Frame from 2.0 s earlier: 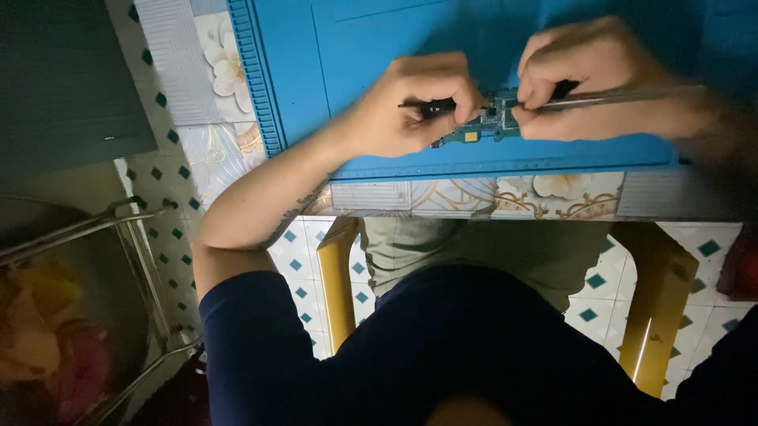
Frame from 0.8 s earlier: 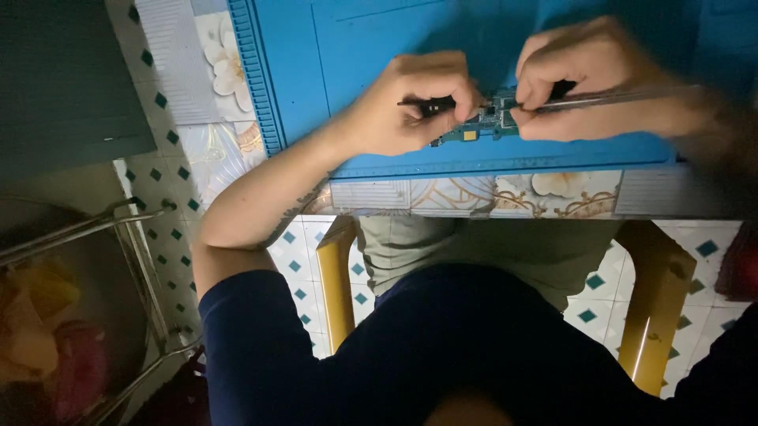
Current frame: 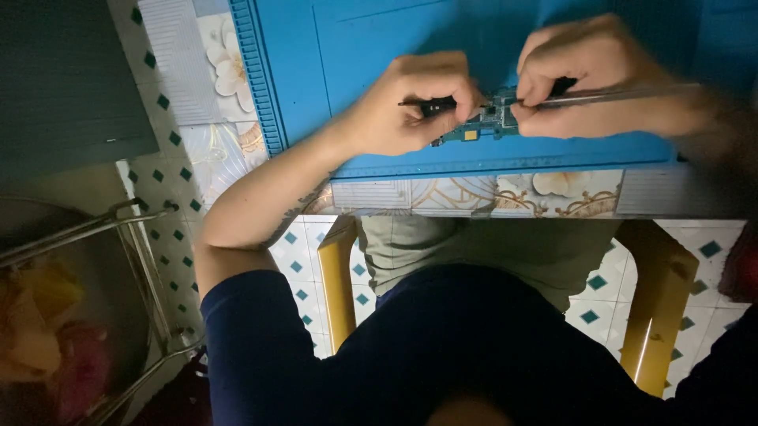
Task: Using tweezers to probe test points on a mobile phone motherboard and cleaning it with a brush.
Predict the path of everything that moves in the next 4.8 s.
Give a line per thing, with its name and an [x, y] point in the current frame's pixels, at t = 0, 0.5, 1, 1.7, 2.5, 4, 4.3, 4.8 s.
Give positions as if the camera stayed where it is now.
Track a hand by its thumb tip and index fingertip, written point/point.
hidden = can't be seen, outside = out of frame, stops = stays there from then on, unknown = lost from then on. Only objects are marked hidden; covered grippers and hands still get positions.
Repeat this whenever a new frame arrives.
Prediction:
silver tweezers with perforated handle: [602, 96] [601, 97] [601, 98] [600, 98] [599, 97] [600, 97] [614, 78] [617, 76]
right hand: [515, 122]/[529, 107] [515, 121]/[529, 106] [516, 126]/[531, 109] [514, 123]/[527, 110] [517, 123]/[530, 108] [516, 125]/[528, 111] [512, 102]/[537, 91] [510, 94]/[520, 84]

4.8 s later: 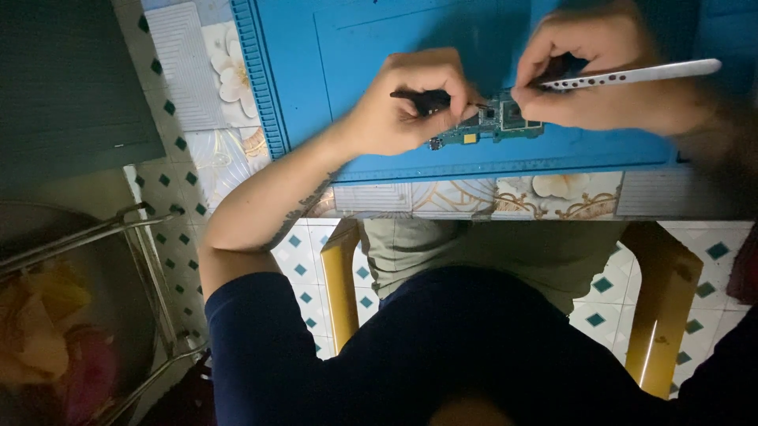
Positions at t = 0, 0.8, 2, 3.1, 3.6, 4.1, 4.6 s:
black tweezers: [439, 101] [434, 89] [441, 91] [436, 89] [435, 84] [437, 96] [443, 101]
silver tweezers with perforated handle: [616, 78] [602, 74] [573, 96] [570, 99] [571, 96] [561, 112] [563, 117]
left hand: [476, 109]/[457, 118] [473, 114]/[474, 101] [473, 115]/[480, 95] [474, 102]/[479, 85] [469, 96]/[480, 79] [472, 113]/[479, 101] [475, 118]/[486, 96]
right hand: [510, 97]/[519, 87] [503, 86]/[504, 74] [497, 111]/[498, 84] [497, 91]/[506, 76] [499, 86]/[506, 70] [493, 111]/[499, 93] [492, 108]/[503, 91]

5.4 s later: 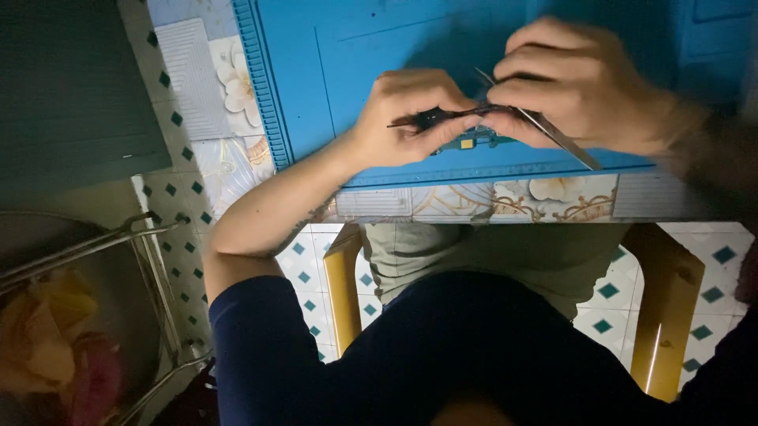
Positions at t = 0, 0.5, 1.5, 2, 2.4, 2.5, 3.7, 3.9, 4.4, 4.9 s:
black tweezers: [441, 116] [440, 112] [443, 112] [434, 99] [440, 94] [441, 88] [434, 121] stops
silver tweezers with perforated handle: [539, 121] [528, 103] [532, 111] [561, 183] hidden hidden [598, 102] [594, 100] [598, 97] [590, 97]
left hand: [479, 124]/[476, 116] [473, 115]/[466, 110] [478, 116]/[479, 109] [469, 102]/[463, 99] [476, 96]/[473, 96] [475, 95]/[473, 95] [469, 119]/[462, 121] stops
right hand: [480, 119]/[494, 92] [474, 117]/[489, 72] [484, 96]/[492, 87] [544, 198]/[525, 156] unknown

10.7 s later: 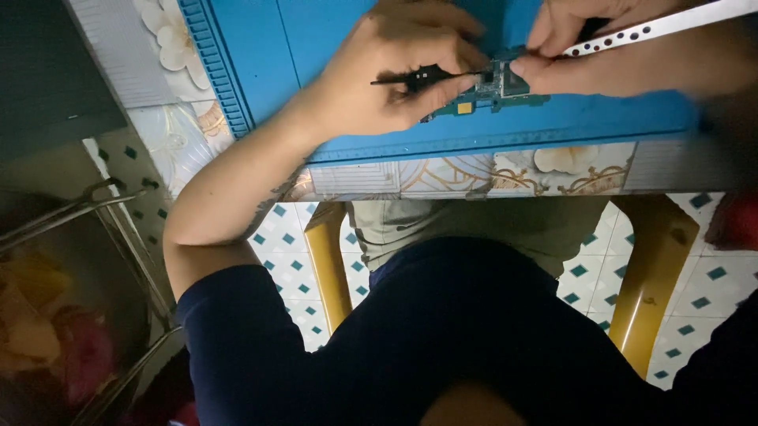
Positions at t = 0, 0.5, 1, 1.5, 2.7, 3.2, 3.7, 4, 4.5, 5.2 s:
right hand: [610, 67]/[630, 57] [508, 67]/[541, 61] stops

